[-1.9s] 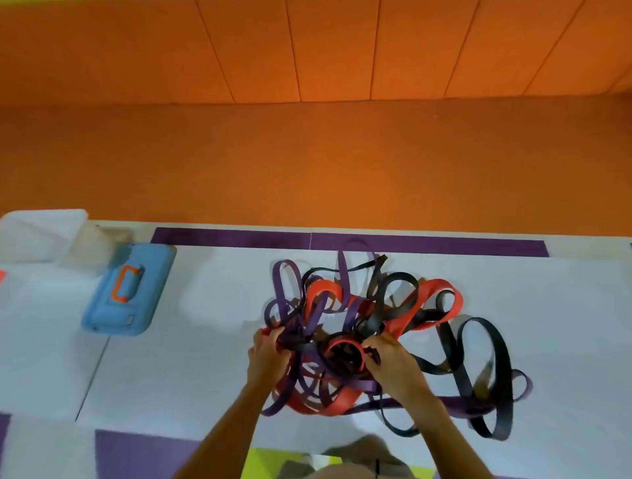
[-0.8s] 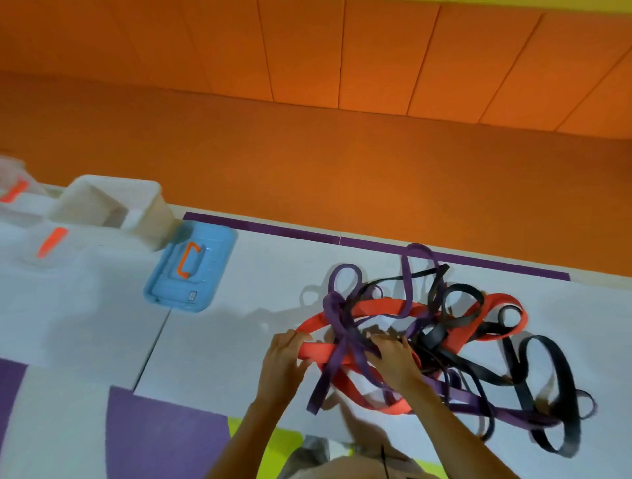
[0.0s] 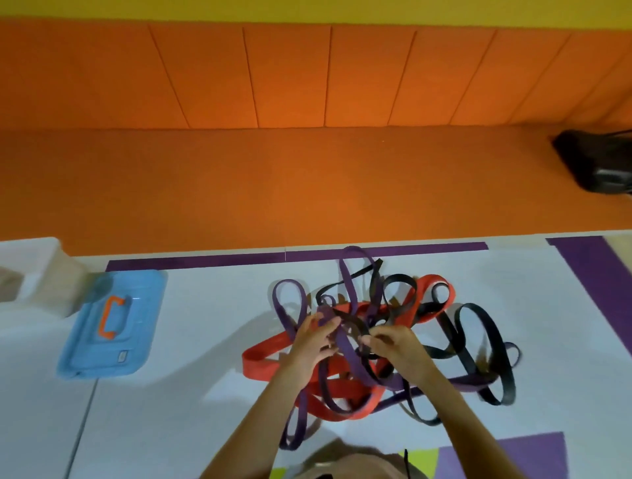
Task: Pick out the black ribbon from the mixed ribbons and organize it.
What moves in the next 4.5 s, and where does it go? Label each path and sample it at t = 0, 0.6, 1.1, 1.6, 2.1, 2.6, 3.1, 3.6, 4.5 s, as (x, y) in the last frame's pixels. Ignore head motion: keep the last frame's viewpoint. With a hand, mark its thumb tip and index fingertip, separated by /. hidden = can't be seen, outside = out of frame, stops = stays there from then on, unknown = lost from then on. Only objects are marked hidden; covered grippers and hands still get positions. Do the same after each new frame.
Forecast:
black ribbon: (390, 314) (413, 300) (378, 310) (367, 334) (373, 338) (382, 338) (372, 308) (377, 348) (374, 376)
purple ribbon: (346, 346) (363, 351) (351, 338) (336, 352) (336, 352) (336, 352) (322, 342) (337, 336) (343, 335)
left hand: (339, 320)/(333, 318) (363, 320)/(343, 286) (293, 259)/(297, 259) (272, 321)/(262, 309) (284, 341)/(295, 335) (288, 333)/(292, 336) (245, 291)/(246, 286) (257, 297)/(271, 292) (295, 274)/(287, 234)
right hand: (363, 337)/(374, 352) (352, 294)/(349, 293) (372, 309)/(369, 296) (376, 350)/(375, 339) (400, 335)/(400, 330) (408, 340)/(411, 336) (335, 350)/(334, 339) (376, 329)/(390, 320) (374, 356)/(361, 345)

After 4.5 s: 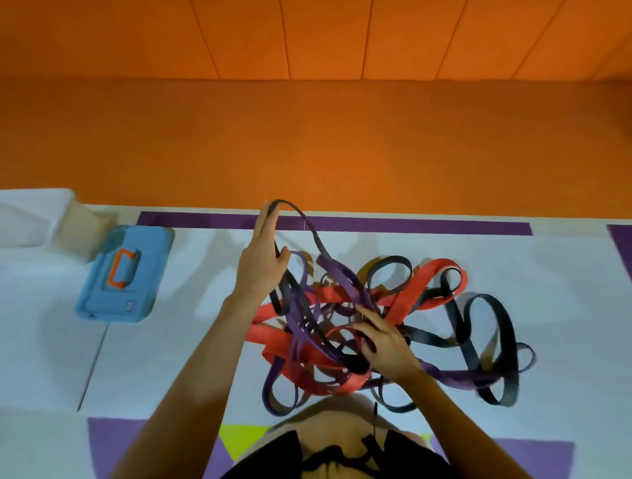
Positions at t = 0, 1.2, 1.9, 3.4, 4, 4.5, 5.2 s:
black ribbon: (355, 362) (376, 342) (385, 332) (385, 332) (385, 332) (377, 328) (365, 315)
red ribbon: (331, 351) (331, 351) (315, 334) (248, 317) (290, 327) (315, 298) (315, 298)
purple ribbon: (331, 316) (325, 318) (307, 330) (315, 335) (316, 337) (324, 327) (329, 331)
left hand: (284, 248)/(277, 205) (273, 324)/(264, 305) (264, 316)/(269, 323) (183, 248)/(184, 240) (222, 303)/(211, 289) (324, 273)/(304, 273) (318, 317)/(323, 304)
right hand: (363, 340)/(351, 327) (378, 341)/(382, 320) (297, 303)/(302, 287) (345, 345)/(339, 346) (354, 360)/(335, 358) (389, 304)/(383, 301) (351, 310)/(351, 304)

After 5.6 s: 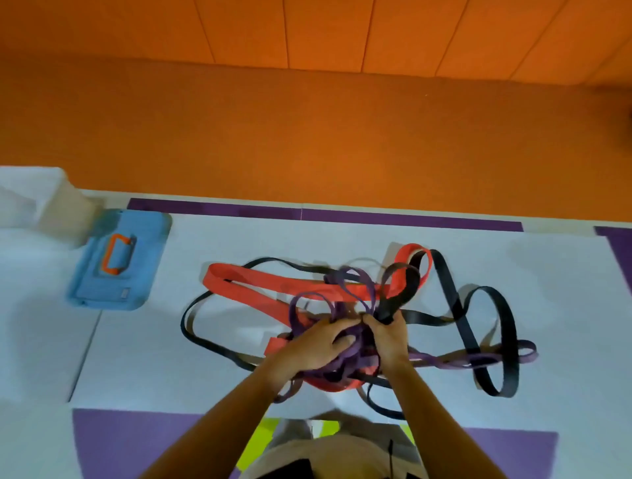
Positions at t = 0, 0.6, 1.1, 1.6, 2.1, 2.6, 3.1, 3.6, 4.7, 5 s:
black ribbon: (385, 311) (409, 326) (395, 302) (424, 303) (433, 302) (414, 324) (416, 304) (424, 288) (397, 301) (395, 303)
red ribbon: (311, 290) (295, 296) (339, 300) (351, 290) (329, 280) (313, 301) (296, 311) (300, 311) (293, 277) (289, 285)
purple ribbon: (341, 341) (336, 333) (336, 333) (336, 333) (351, 320) (342, 327) (358, 329) (363, 316) (344, 324) (335, 335)
left hand: (353, 336)/(360, 318) (328, 284)/(325, 283) (335, 309)/(333, 295) (341, 292)/(339, 286) (282, 268)/(283, 269) (279, 293)/(285, 285) (333, 302)/(345, 291) (343, 295)/(353, 269) (258, 277)/(263, 255) (268, 292)/(273, 278)
right hand: (363, 316)/(370, 311) (384, 334)/(398, 322) (371, 307)/(386, 295) (401, 304)/(413, 303) (408, 294)/(426, 295) (386, 323)/(433, 316) (402, 298)/(421, 313) (368, 292)/(375, 266) (404, 311)/(422, 290) (349, 310)/(349, 294)

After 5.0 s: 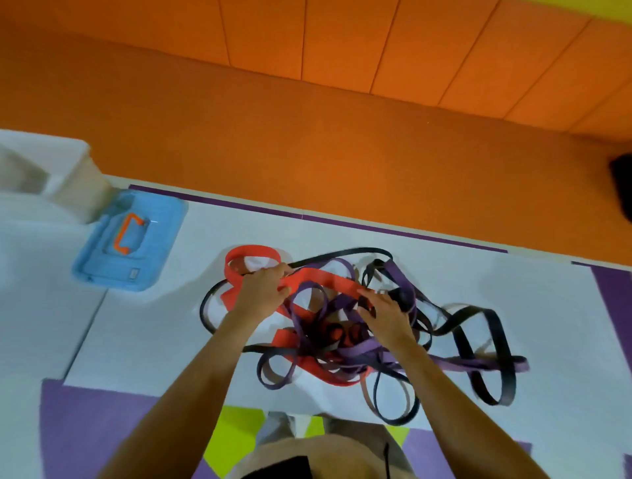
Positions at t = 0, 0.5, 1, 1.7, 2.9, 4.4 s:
black ribbon: (407, 304) (392, 298) (414, 301) (436, 295) (400, 302) (390, 313)
red ribbon: (306, 278) (295, 287) (325, 274) (328, 283) (286, 296) (275, 307)
purple ribbon: (346, 331) (345, 330) (377, 331) (389, 323) (363, 322) (349, 329)
left hand: (287, 283)/(292, 270) (287, 293)/(292, 276) (374, 318)/(370, 312) (346, 294)/(342, 291) (315, 320)/(322, 304) (279, 324)/(288, 311)
right hand: (362, 308)/(361, 294) (378, 314)/(390, 318) (394, 318)/(397, 303) (414, 306)/(419, 298) (415, 302)/(417, 286) (341, 365)/(329, 360)

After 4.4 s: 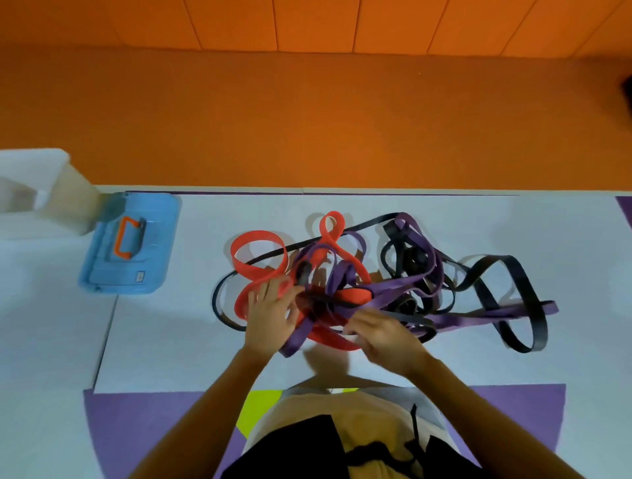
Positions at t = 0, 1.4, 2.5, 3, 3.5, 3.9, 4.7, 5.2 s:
black ribbon: (407, 272) (413, 261) (413, 261) (413, 261) (413, 261) (413, 261) (405, 255) (401, 256)
red ribbon: (286, 286) (369, 291) (356, 285) (369, 291) (364, 326) (341, 343) (277, 294) (265, 290)
purple ribbon: (365, 296) (353, 288) (353, 288) (353, 288) (353, 288) (353, 288) (343, 283) (337, 292)
left hand: (293, 303)/(300, 289) (310, 312)/(312, 278) (234, 318)/(248, 315) (273, 350)/(280, 329) (281, 341)/(294, 336) (241, 328)/(246, 325) (193, 308)/(199, 303) (211, 287)/(206, 297)
right hand: (362, 334)/(350, 331) (465, 306)/(448, 291) (470, 246)/(476, 240) (462, 258)/(461, 253) (462, 273)/(463, 263) (453, 270)/(464, 253) (376, 283)/(375, 270) (367, 320)/(346, 273)

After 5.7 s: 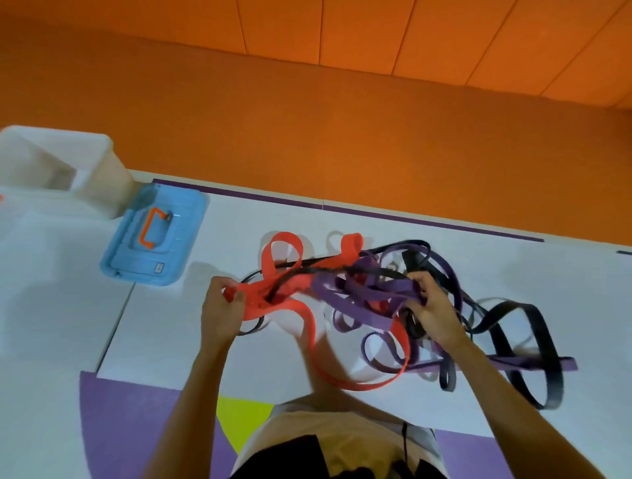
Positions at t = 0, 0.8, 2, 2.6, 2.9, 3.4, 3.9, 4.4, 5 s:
black ribbon: (427, 286) (433, 306) (433, 290) (438, 289) (434, 291) (429, 293) (428, 292) (439, 283) (454, 303)
purple ribbon: (375, 296) (393, 300) (390, 321) (392, 319) (391, 321) (387, 324) (384, 322) (391, 320) (406, 327)
left hand: (240, 295)/(237, 288) (277, 298)/(273, 305) (217, 283)/(209, 283) (314, 205)/(291, 160) (285, 250)/(268, 239) (240, 285)/(237, 281) (254, 203)/(243, 200) (397, 249)/(392, 203) (386, 313)/(424, 283)
right hand: (404, 300)/(402, 283) (450, 290)/(440, 273) (412, 331)/(400, 313) (415, 349)/(405, 328) (416, 352)/(408, 331) (409, 350)/(403, 332) (393, 347)/(392, 340) (398, 366)/(392, 316) (427, 251)/(420, 254)

